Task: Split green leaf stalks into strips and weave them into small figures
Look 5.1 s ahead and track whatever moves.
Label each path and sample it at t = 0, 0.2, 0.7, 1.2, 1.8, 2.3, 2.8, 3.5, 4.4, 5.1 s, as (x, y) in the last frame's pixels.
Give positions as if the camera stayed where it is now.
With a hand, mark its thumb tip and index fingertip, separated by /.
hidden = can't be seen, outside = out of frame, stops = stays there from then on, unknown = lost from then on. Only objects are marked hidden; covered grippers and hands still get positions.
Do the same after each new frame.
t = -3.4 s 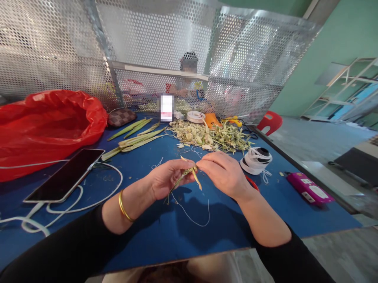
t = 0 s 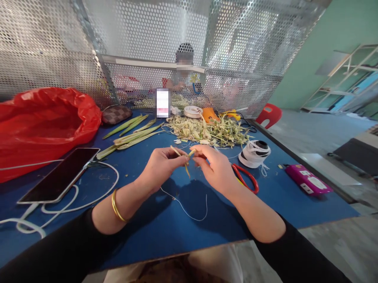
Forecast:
woven green leaf figure: (187, 159) (188, 162) (185, 169) (190, 160) (190, 162) (184, 157) (188, 162) (164, 145) (165, 167) (168, 169)
thin white string: (188, 215) (188, 215) (188, 215) (188, 215) (188, 215) (188, 215) (188, 215) (188, 215) (177, 180) (168, 164)
left hand: (189, 158)/(190, 160) (191, 161)/(193, 162) (190, 164)/(190, 167) (196, 165)/(194, 163) (190, 164)/(194, 165) (187, 159)/(188, 162) (193, 158)/(192, 165) (171, 139)/(169, 146) (171, 162)/(174, 164) (172, 164)/(170, 171)
right hand: (197, 157)/(190, 151) (198, 159)/(186, 152) (197, 161)/(190, 161) (199, 158)/(199, 167) (196, 159)/(199, 168) (193, 160)/(193, 158) (197, 156)/(197, 162) (181, 176)/(186, 173) (171, 160)/(177, 164) (174, 163)/(174, 165)

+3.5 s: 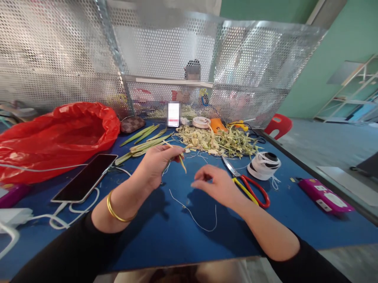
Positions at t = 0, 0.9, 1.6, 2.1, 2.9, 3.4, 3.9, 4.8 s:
woven green leaf figure: (178, 154) (178, 175) (180, 176) (183, 172) (185, 178) (189, 176) (188, 172) (178, 172)
thin white string: (196, 222) (190, 187) (181, 172) (184, 169) (186, 174) (190, 175) stops
left hand: (185, 149)/(182, 155) (183, 170)/(186, 172) (184, 172)/(182, 178) (187, 170)/(186, 175) (190, 177)/(189, 180) (191, 178)/(192, 178) (190, 173)/(190, 172) (181, 176)/(186, 176)
right hand: (192, 183)/(196, 181) (183, 168)/(188, 172) (186, 171)/(186, 173) (190, 167)/(190, 172) (189, 171)/(188, 176) (189, 170)/(194, 176) (191, 174)/(194, 175) (185, 179)/(184, 186)

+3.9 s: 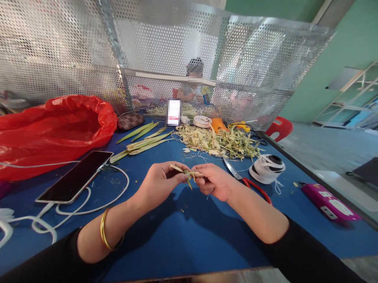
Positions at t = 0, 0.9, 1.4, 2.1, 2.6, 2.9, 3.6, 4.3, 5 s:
woven green leaf figure: (188, 174) (177, 173) (191, 182) (177, 163) (179, 168) (180, 168) (188, 183) (181, 166) (179, 166)
thin white string: (191, 173) (191, 176) (191, 177) (184, 168) (185, 171) (186, 173) (188, 177) (184, 173) (181, 172)
left hand: (190, 175)/(190, 174) (180, 177)/(186, 177) (193, 186)/(192, 184) (181, 165)/(181, 165) (183, 170)/(182, 172) (182, 171)/(183, 172) (194, 188)/(191, 186) (184, 167)/(183, 168) (182, 168)/(182, 168)
right hand: (191, 175)/(194, 177) (185, 181)/(184, 189) (189, 167)/(191, 173) (189, 171)/(192, 177) (186, 178)/(188, 186) (185, 186)/(185, 195) (188, 171)/(191, 178) (187, 176)/(192, 182) (188, 175)/(189, 184)

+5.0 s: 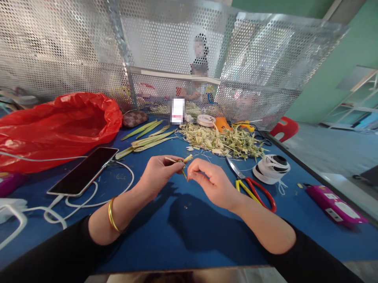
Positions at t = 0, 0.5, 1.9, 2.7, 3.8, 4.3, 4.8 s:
woven green leaf figure: (184, 164) (182, 175) (179, 167) (190, 197) stops
thin white string: (185, 169) hidden hidden hidden (189, 190) (190, 188) (194, 189)
left hand: (186, 165)/(186, 166) (190, 177)/(188, 183) (186, 169)/(188, 169) (181, 186)/(184, 188) (188, 206)/(180, 209) (188, 185)/(186, 188) (192, 187)/(194, 189)
right hand: (193, 172)/(193, 180) (191, 175)/(191, 184) (190, 176)/(190, 184) (194, 174)/(194, 180) (194, 186)/(192, 191) (194, 184)/(194, 188) (196, 180)/(195, 187)

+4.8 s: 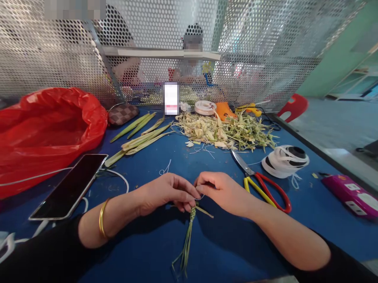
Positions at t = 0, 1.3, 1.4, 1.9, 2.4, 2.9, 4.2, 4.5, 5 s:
woven green leaf figure: (193, 209) (192, 209) (191, 209) (192, 207) (191, 204) (191, 203) (187, 200) (189, 198) (190, 191)
thin white string: (197, 198) hidden hidden (190, 187) (194, 192) (191, 191) (192, 191) (192, 189) (193, 182)
left hand: (195, 197)/(198, 198) (196, 199)/(195, 201) (198, 203)/(197, 202) (197, 190)/(195, 194) (197, 189)/(193, 191) (195, 193)/(193, 191) (188, 184)/(191, 189) (189, 184)/(191, 188) (188, 180)/(192, 183)
right hand: (199, 187)/(199, 194) (194, 185)/(193, 192) (194, 186)/(190, 186) (195, 200)/(198, 197) (199, 193)/(201, 198) (200, 201)/(199, 202) (197, 189)/(188, 186) (195, 187)/(192, 188) (203, 186)/(198, 187)

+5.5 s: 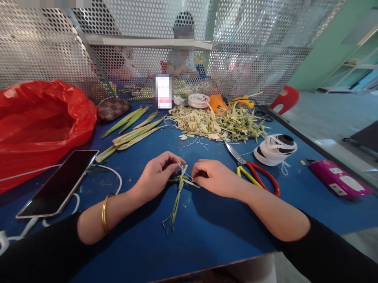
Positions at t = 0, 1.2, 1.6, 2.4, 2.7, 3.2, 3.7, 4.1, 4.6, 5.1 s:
left hand: (180, 164)/(181, 167) (183, 166)/(181, 171) (181, 168)/(182, 173) (187, 174)/(185, 181) (187, 176)/(188, 184) (188, 169)/(185, 177) (188, 168)/(185, 174) (186, 170)/(185, 170) (183, 171)/(185, 172) (181, 171)/(183, 171)
right hand: (198, 179)/(194, 183) (191, 171)/(191, 175) (193, 173)/(192, 176) (186, 170)/(186, 174) (185, 168)/(185, 171) (190, 162)/(189, 164) (189, 167)/(191, 171) (187, 174)/(190, 177) (190, 171)/(182, 166) (189, 171)/(181, 167)

